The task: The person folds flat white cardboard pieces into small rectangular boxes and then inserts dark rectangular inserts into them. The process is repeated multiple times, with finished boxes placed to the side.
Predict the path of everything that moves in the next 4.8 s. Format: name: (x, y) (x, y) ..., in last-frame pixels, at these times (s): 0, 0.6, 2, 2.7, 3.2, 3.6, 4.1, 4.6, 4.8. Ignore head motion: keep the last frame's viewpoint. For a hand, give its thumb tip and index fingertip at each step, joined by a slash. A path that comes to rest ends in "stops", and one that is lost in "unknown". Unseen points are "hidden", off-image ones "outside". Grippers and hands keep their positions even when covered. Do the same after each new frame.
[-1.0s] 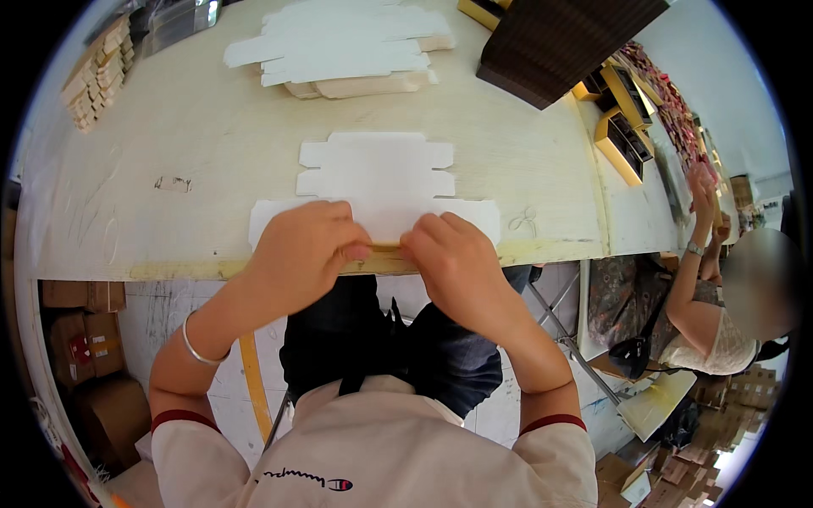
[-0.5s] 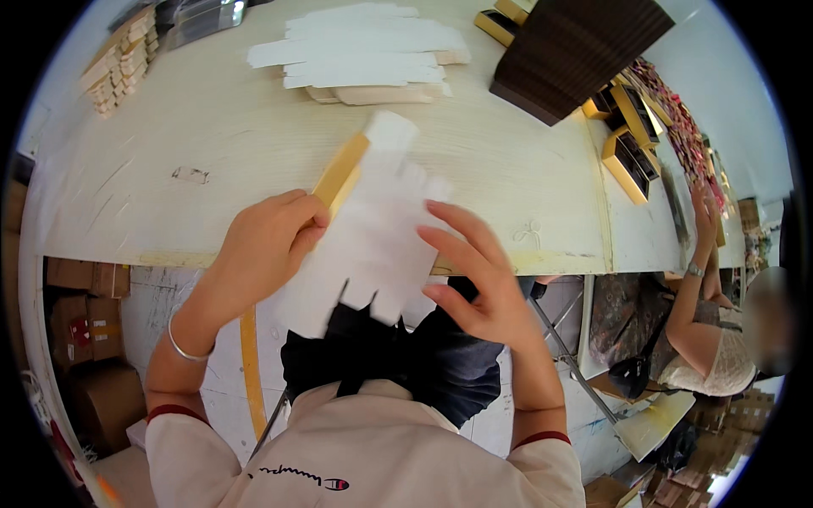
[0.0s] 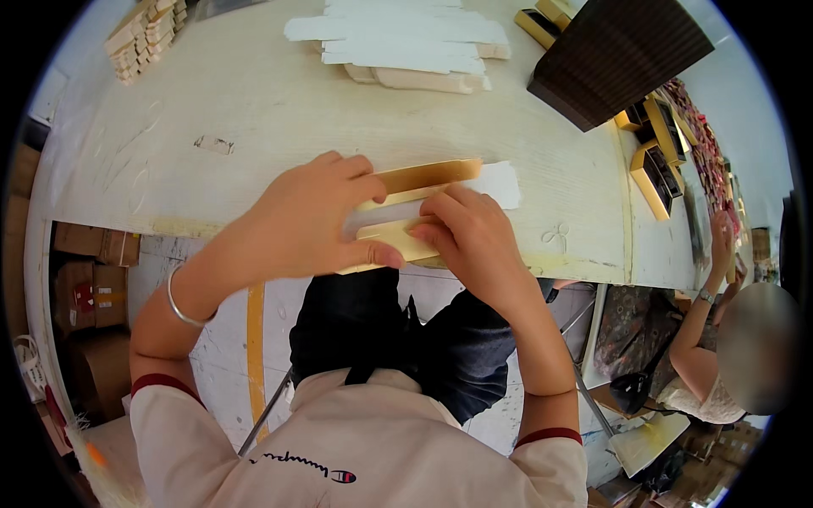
white and gold cardboard box: (404, 213) (403, 218) (418, 202) (425, 204) (427, 186) (427, 184) (432, 180) (435, 192) (413, 199)
left hand: (374, 248)/(370, 206) (384, 270)/(398, 239) (384, 269)/(410, 228) (414, 256)/(412, 243) (411, 210)/(420, 196) (427, 262)/(432, 205) (414, 234)/(424, 216) (388, 259)/(380, 235) (357, 269)/(355, 242)
right hand: (420, 233)/(427, 215) (422, 242)/(420, 222) (417, 252)/(424, 238) (435, 276)/(425, 249) (433, 248)/(434, 228) (436, 253)/(449, 218) (442, 249)/(434, 223) (417, 261)/(417, 241) (475, 216)/(476, 190)

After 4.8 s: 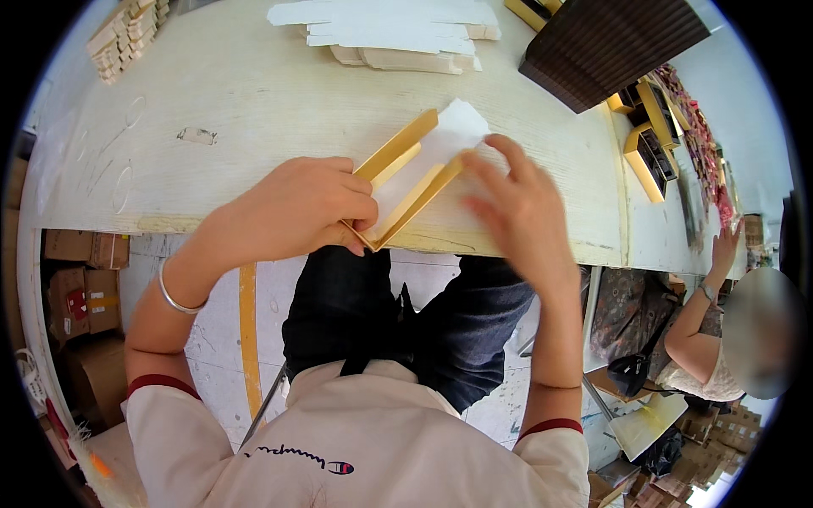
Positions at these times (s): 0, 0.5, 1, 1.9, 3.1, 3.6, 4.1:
white and gold cardboard box: (406, 182) (396, 181) (407, 175) (406, 162) (408, 152) (410, 187) (434, 194)
left hand: (351, 256)/(347, 228) (368, 271)/(380, 237) (368, 248)/(375, 214) (408, 237)/(406, 204) (392, 220)/(389, 208) (385, 250)/(373, 223) (397, 244)/(398, 232)
right hand: (471, 198)/(472, 171) (469, 250)/(443, 208) (456, 257)/(437, 225) (443, 253)/(427, 227) (418, 220)/(415, 207) (464, 176)/(441, 143) (469, 183)/(456, 150)

